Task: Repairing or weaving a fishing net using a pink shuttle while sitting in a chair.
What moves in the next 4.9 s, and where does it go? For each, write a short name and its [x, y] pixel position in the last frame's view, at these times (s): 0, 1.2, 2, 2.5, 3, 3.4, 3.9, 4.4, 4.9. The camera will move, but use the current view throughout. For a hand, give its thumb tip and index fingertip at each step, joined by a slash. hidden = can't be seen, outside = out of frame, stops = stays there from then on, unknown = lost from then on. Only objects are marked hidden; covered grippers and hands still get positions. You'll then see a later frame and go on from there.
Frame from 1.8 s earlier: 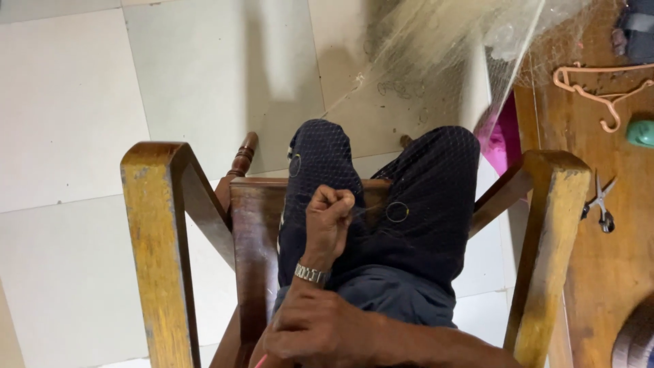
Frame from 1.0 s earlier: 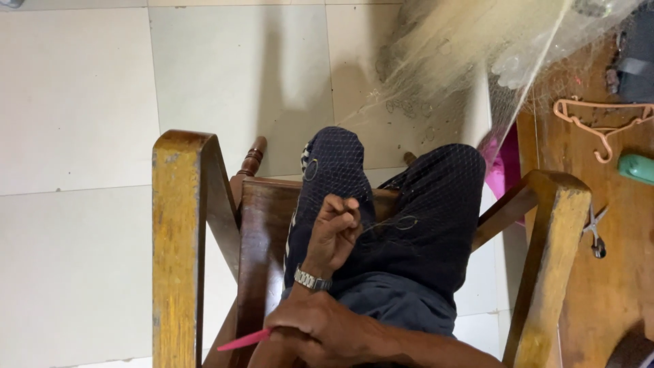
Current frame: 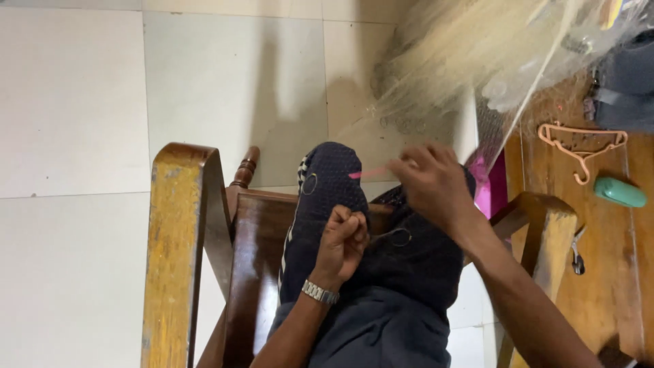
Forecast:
pink netting shuttle: [383, 171] [212, 345] [392, 195] [342, 196] [342, 263] [343, 320] [418, 303] [370, 347] [424, 250]
translucent fishing net: [404, 121] [414, 115] [403, 111] [409, 117] [427, 126] [428, 131] [421, 130] [436, 129] [435, 128]
left hand: [357, 218]/[345, 219] [359, 222]/[344, 217] [349, 204]/[342, 213] [353, 204]/[346, 214] [341, 213]/[345, 220] [346, 214]/[352, 210] [355, 214]/[358, 206] [363, 205]/[367, 205] [357, 208]/[354, 197]
right hand: [399, 173]/[384, 168] [245, 338]/[233, 328] [414, 187]/[395, 188] [349, 205]/[346, 193] outside [359, 314]/[353, 314] [425, 302]/[418, 297] [379, 339]/[379, 344] [422, 259]/[416, 251]

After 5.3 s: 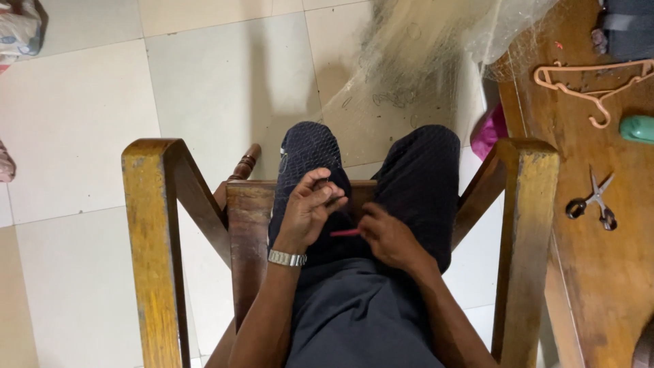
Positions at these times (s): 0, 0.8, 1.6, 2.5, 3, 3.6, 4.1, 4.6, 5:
pink netting shuttle: [353, 232] [356, 262] [324, 315] [348, 296] [418, 269] [431, 220] [429, 226] [540, 200] [370, 168]
translucent fishing net: [386, 94] [389, 94] [383, 95] [380, 82] [386, 87] [401, 93] [398, 94] [386, 95] [385, 91]
left hand: [330, 190]/[327, 172] [345, 203]/[343, 176] [335, 188]/[338, 174] [329, 197]/[323, 177] [326, 195]/[321, 182] [326, 189]/[321, 178] [326, 189]/[321, 177] [326, 190]/[321, 178] [331, 195]/[326, 179]
right hand: [362, 231]/[362, 230] [367, 264]/[364, 265] [344, 308]/[340, 310] [367, 303]/[359, 294] [430, 269]/[431, 279] [440, 231]/[434, 221] [432, 230]/[444, 244] [517, 209]/[487, 204] [389, 169]/[381, 168]

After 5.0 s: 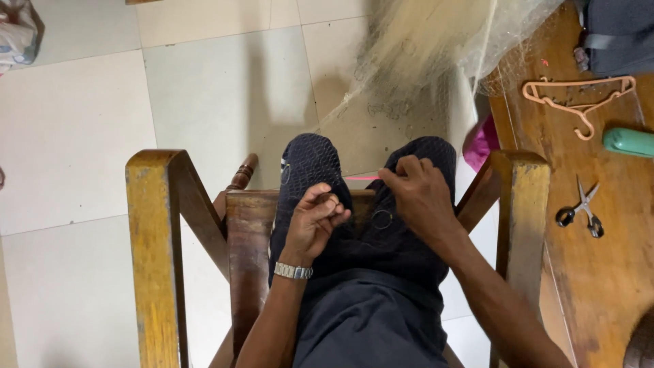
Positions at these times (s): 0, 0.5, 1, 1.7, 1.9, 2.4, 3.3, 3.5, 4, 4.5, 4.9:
pink netting shuttle: [373, 178] [360, 174] [320, 204] [355, 367] [376, 305] [362, 322] [269, 348] [240, 335] [219, 338] [250, 276] [369, 201]
left hand: [334, 204]/[329, 188] [330, 201]/[326, 186] [327, 203]/[325, 189] [340, 206]/[332, 196] [339, 206]/[331, 197] [323, 209]/[319, 201] [340, 223]/[328, 207] [343, 224]/[329, 207] [342, 214]/[330, 205] stops
right hand: [391, 179]/[384, 177] [376, 169]/[375, 176] [329, 192]/[328, 191] [365, 361]/[366, 365] [393, 319]/[388, 314] [383, 326]/[376, 322] [301, 347]/[290, 340] [270, 324]/[268, 323] [251, 324]/[248, 321] [308, 247]/[288, 235] [383, 202]/[378, 198]

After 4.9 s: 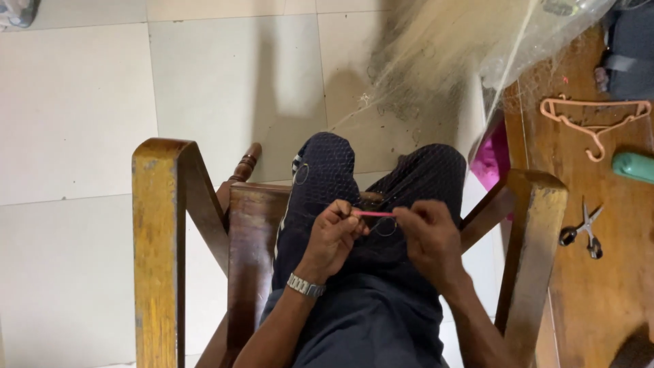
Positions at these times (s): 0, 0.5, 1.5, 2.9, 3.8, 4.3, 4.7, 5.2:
pink netting shuttle: [386, 215] [388, 221] [386, 217] [359, 208] [389, 285] [407, 331] [332, 354] outside
left hand: [357, 220]/[347, 214] [357, 220]/[346, 214] [355, 218]/[345, 213] [366, 219]/[351, 218] [356, 226]/[343, 220] [337, 217]/[334, 213] [346, 230]/[336, 223] [355, 230]/[338, 224]
right hand: [401, 217]/[395, 213] [401, 222]/[397, 218] [393, 215]/[398, 213] [364, 214]/[364, 203] outside [413, 348]/[400, 347] unknown

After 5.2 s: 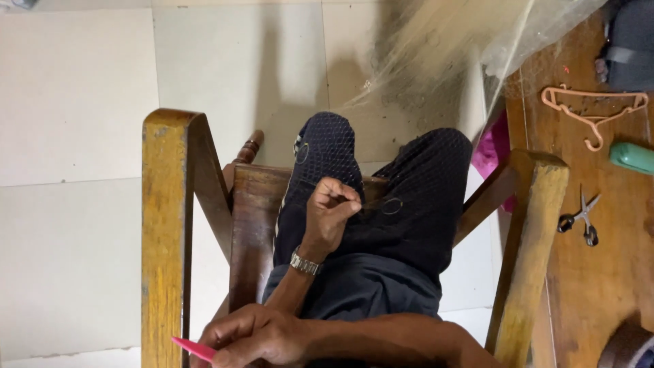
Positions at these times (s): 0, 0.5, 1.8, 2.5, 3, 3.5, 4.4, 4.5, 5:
pink netting shuttle: [202, 352] hidden [378, 189] [341, 178] [398, 163] [416, 158] [424, 156] [428, 154] [413, 152]
translucent fishing net: [405, 97] [400, 93] [404, 88] [403, 89] [401, 91] [411, 94] [417, 95] stops
left hand: [359, 205]/[342, 198] [354, 197]/[341, 196] [364, 201]/[349, 194] [358, 188]/[354, 189] [365, 190]/[349, 187] stops
right hand: [219, 359]/[200, 367] [205, 344]/[181, 349] [385, 186]/[383, 188] [346, 185]/[343, 182] [386, 160]/[376, 166] [402, 165]/[395, 169] [405, 163]/[401, 168] [408, 154]/[403, 165] [393, 161]/[394, 169]

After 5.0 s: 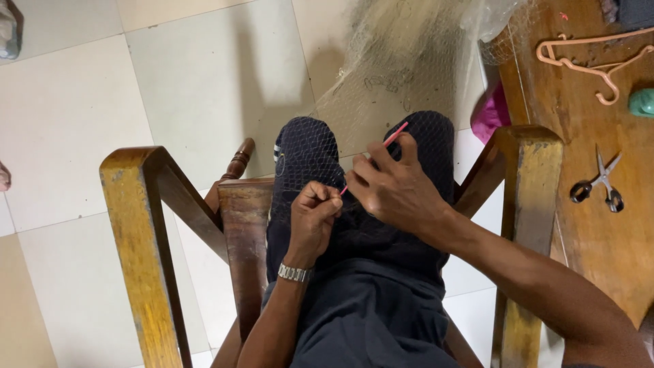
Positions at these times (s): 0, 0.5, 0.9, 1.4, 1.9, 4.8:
pink netting shuttle: [374, 157] [369, 156] [369, 157] [378, 164] [347, 258] hidden
translucent fishing net: [380, 88] [379, 87] [377, 88] [380, 87] [381, 87] [370, 74]
left hand: [340, 201]/[321, 201] [344, 202]/[324, 201] [340, 203]/[320, 201] [341, 202]/[321, 201] [341, 200]/[321, 200] [342, 198]/[335, 197]
right hand: [354, 171]/[358, 178] [348, 187]/[356, 190] [351, 175]/[357, 181] [361, 184]/[361, 185] [350, 257]/[330, 251] unknown

